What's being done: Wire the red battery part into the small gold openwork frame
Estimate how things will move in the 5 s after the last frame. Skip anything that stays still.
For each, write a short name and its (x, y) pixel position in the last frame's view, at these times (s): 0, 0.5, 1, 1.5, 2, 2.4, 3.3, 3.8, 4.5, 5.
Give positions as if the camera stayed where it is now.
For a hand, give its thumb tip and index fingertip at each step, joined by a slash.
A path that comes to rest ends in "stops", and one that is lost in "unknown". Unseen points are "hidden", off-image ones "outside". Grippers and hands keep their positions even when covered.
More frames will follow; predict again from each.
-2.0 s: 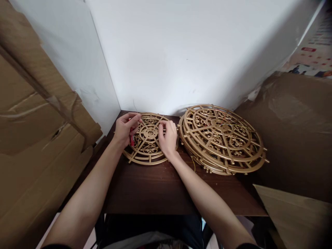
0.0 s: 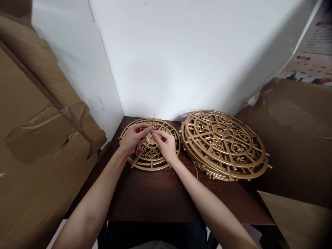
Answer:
red battery stick: (139, 144) (142, 147) (139, 144) (143, 145) (145, 145) (145, 144) (144, 145) (145, 145) (146, 145) (150, 145)
left hand: (153, 129)/(152, 129) (160, 135)/(158, 136) (154, 128)/(151, 129) (159, 132)/(157, 133) (161, 134)/(158, 133) (161, 135)/(159, 134) (160, 132)/(157, 133) (161, 132)/(158, 133) (162, 134)/(159, 134) (154, 135)/(153, 130)
right hand: (153, 134)/(150, 134) (157, 139)/(155, 146) (155, 142)/(152, 147) (159, 136)/(159, 135) (160, 136)/(160, 136) (161, 135)/(161, 135) (162, 134)/(162, 134) (161, 135)/(161, 135) (162, 134)/(164, 134) (163, 135)/(167, 133)

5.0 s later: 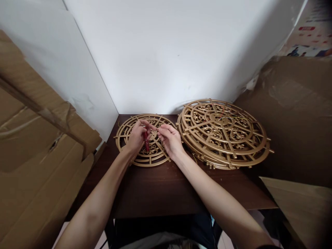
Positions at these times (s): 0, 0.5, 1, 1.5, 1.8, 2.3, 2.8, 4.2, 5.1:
red battery stick: (146, 141) (153, 139) (151, 143) (150, 145) (150, 145) (149, 145) (145, 138) (137, 132) (138, 132)
left hand: (149, 130)/(148, 125) (158, 131)/(153, 126) (160, 133)/(159, 128) (159, 134)/(159, 129) (159, 134)/(160, 130) (159, 135)/(159, 131) (150, 126)/(147, 123) (133, 119)/(130, 121) (132, 122)/(131, 122)
right hand: (159, 130)/(162, 127) (159, 130)/(163, 128) (160, 130)/(163, 129) (159, 131)/(162, 130) (159, 131)/(162, 130) (159, 131)/(162, 130) (160, 130)/(161, 127) (144, 143)/(144, 142) (145, 142)/(147, 143)

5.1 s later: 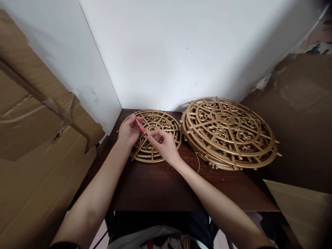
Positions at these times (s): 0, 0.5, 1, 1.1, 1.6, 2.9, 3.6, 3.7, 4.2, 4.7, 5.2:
red battery stick: (141, 127) (142, 128) (144, 128) (144, 128) (144, 129) (144, 130) (140, 130) (138, 131) (137, 136) (145, 129) (144, 128)
left hand: (135, 117)/(135, 117) (136, 117)/(136, 117) (138, 118)/(137, 118) (138, 118)/(137, 118) (138, 118)/(136, 118) (141, 118)/(139, 119) (138, 117)/(135, 118) (138, 116)/(134, 116) (145, 117)/(144, 116) (149, 130)/(151, 127) (152, 130)/(152, 131)
right hand: (148, 137)/(149, 139) (148, 137)/(149, 139) (149, 137)/(149, 139) (149, 137)/(149, 139) (149, 138)/(148, 140) (149, 140)/(148, 145) (147, 141)/(145, 145) (149, 138)/(147, 140) (158, 128)/(154, 130) (171, 126)/(167, 125) (166, 131)/(172, 120)

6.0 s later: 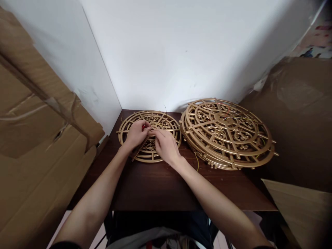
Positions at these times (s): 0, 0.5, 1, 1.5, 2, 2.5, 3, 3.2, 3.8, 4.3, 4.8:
red battery stick: (144, 127) (142, 125) (141, 125) (141, 124) (141, 125) (141, 124) (140, 125) (141, 124) (141, 124) (137, 123) (137, 123)
left hand: (150, 128)/(150, 129) (151, 123)/(149, 124) (150, 123)/(149, 124) (150, 123)/(149, 124) (150, 123)/(149, 124) (150, 123)/(149, 125) (150, 123)/(149, 124) (150, 123)/(149, 124) (150, 123)/(149, 124) (147, 121)/(146, 123) (147, 120)/(147, 123)
right hand: (158, 139)/(148, 136) (159, 138)/(150, 133) (160, 140)/(149, 133) (159, 141)/(148, 130) (161, 137)/(155, 128) (161, 134)/(158, 134) (158, 133)/(159, 136) (161, 133)/(161, 136) (159, 132)/(155, 127) (152, 141)/(145, 137) (162, 135)/(155, 125)

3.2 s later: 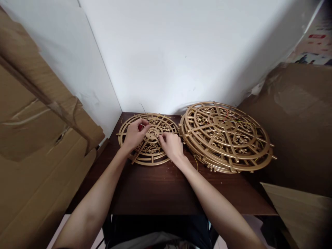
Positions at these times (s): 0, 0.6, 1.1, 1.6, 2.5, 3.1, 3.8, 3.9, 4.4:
red battery stick: (141, 127) (141, 127) (138, 126) (137, 126) (146, 132) (142, 127) (151, 136) (151, 139) (152, 141)
left hand: (150, 126)/(149, 127) (150, 126)/(149, 127) (148, 124)/(146, 126) (148, 123)/(147, 126) (159, 129)/(159, 131) (154, 124)/(150, 117) (154, 128)/(152, 124) (156, 131)/(155, 126) (158, 134)/(156, 124)
right hand: (161, 136)/(161, 139) (159, 135)/(155, 130) (152, 144)/(145, 140) (162, 138)/(155, 128) (163, 128)/(161, 125) (164, 126)/(163, 129) (161, 128)/(160, 129) (161, 128)/(160, 129) (159, 130)/(157, 131)

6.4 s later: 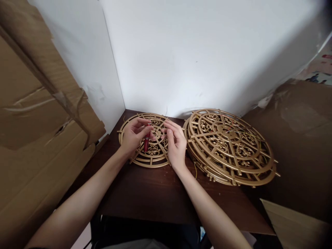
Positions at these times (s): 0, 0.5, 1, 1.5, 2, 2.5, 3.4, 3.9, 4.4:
red battery stick: (147, 138) (138, 133) (138, 132) (142, 133) (144, 135) (144, 136) (143, 136) (144, 137) (141, 136)
left hand: (154, 127)/(150, 124) (135, 122)/(135, 121) (135, 123)/(134, 122) (138, 124)/(138, 124) (141, 124)/(139, 124) stops
right hand: (170, 130)/(164, 124) (144, 147)/(140, 142) (148, 145)/(144, 146) (147, 145)/(147, 147) (148, 145)/(147, 146) (149, 146)/(148, 150) (147, 147)/(145, 150) (151, 147)/(148, 149) (153, 143)/(150, 147)

